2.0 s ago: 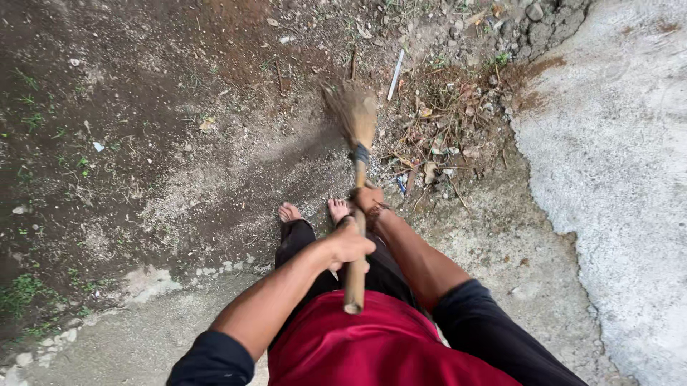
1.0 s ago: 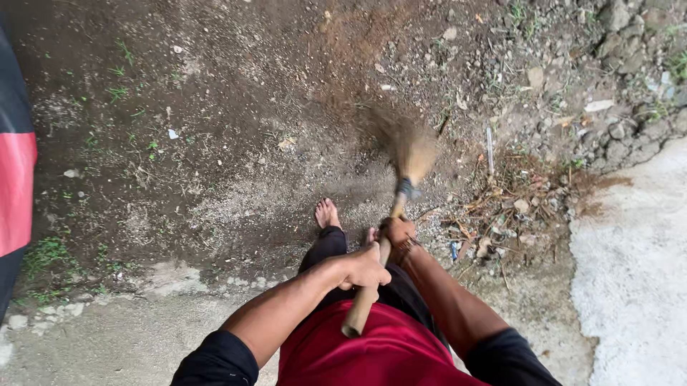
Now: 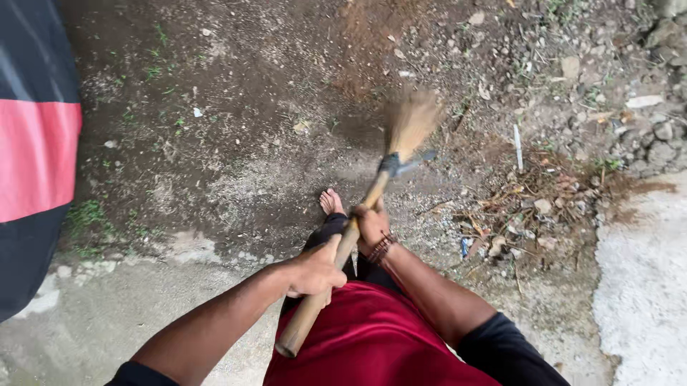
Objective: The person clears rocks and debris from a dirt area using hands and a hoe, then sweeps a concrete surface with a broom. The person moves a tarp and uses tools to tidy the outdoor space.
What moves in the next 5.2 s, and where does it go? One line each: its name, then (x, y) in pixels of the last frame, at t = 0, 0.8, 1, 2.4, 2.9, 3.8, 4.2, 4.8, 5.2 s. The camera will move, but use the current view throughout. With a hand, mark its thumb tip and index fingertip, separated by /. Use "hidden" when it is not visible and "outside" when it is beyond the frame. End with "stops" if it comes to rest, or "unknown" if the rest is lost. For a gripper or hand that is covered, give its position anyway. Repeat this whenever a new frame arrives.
straw broom with bamboo handle: (370, 200) (154, 174) (140, 185) outside outside outside outside outside outside
left hand: (340, 279)/(342, 247) (124, 231)/(132, 227) (130, 207)/(133, 207) outside outside outside outside outside outside
right hand: (356, 211)/(364, 202) (168, 188)/(168, 185) (163, 196)/(155, 194) (261, 8)/(268, 3) outside outside outside outside outside

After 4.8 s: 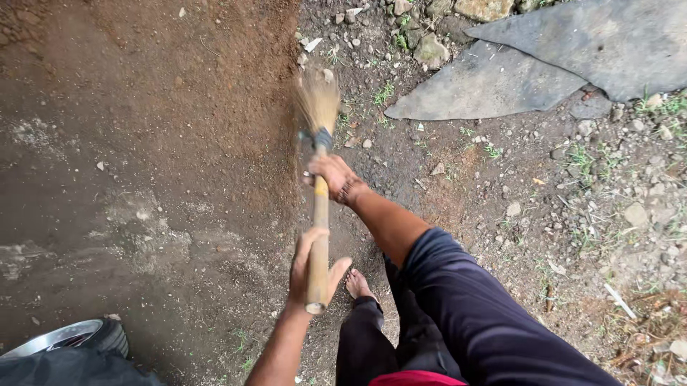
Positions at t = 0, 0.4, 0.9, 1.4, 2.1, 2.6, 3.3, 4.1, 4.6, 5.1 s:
straw broom with bamboo handle: (321, 184) (363, 237) (421, 259) (483, 282) outside outside outside outside outside outside
left hand: (333, 249)/(323, 230) (333, 293)/(338, 284) (385, 302)/(390, 301) (474, 326)/(472, 324) outside outside outside outside outside outside
right hand: (307, 183)/(314, 179) (340, 227)/(360, 227) (395, 258)/(402, 248) (455, 264)/(464, 258) (467, 344)/(477, 339) (535, 359)/(547, 353) outside outside outside outside

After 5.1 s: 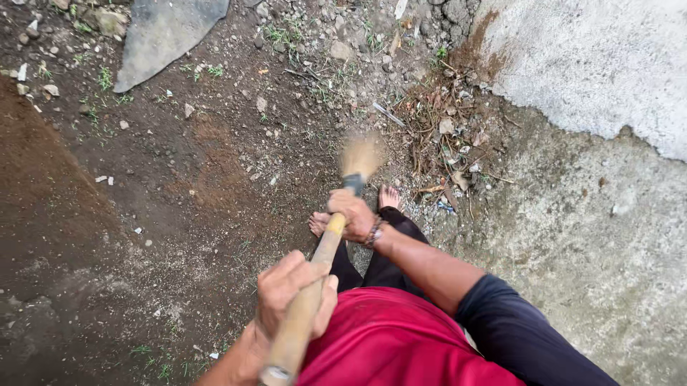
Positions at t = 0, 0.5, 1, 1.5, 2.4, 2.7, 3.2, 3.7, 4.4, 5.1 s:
straw broom with bamboo handle: (337, 224) (423, 183) (451, 129) (431, 35) (430, 87) (428, 40) (412, 55) (381, 35) (407, 10) (500, 81)
white plastic strip: (388, 115) (397, 115) (401, 119) stops
pile of dry twigs and leaves: (442, 139) (442, 139) (442, 139) (442, 139) (528, 53) (561, 26) (490, 93) (473, 108) (473, 108) (526, 132)
left hand: (331, 275)/(325, 267) (435, 214)/(439, 211) (474, 141)/(479, 140) (453, 54)/(458, 40) (420, 71)/(428, 54) (413, 43)/(423, 24) (399, 9)/outside outside outside (522, 52)/(536, 39)
right hand: (321, 221)/(338, 219) (387, 194)/(403, 188) (409, 135)/(420, 131) (394, 58)/(406, 55) (403, 94)/(417, 101) (397, 48)/(411, 57) (385, 75)/(397, 82) (356, 56)/(368, 58) (372, 35)/(385, 39) (464, 83)/(470, 95)

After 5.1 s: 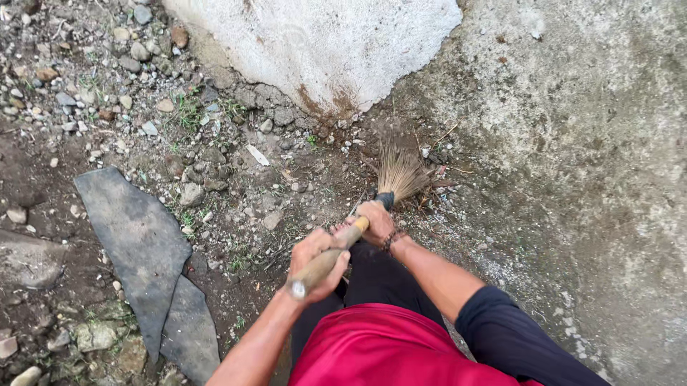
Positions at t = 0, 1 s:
straw broom with bamboo handle: (361, 224) (446, 258)
pile of dry twigs and leaves: (413, 177) (429, 203)
left hand: (349, 252)/(344, 245) (447, 326)/(448, 319)
right hand: (347, 217)/(358, 216) (418, 235)/(432, 236)

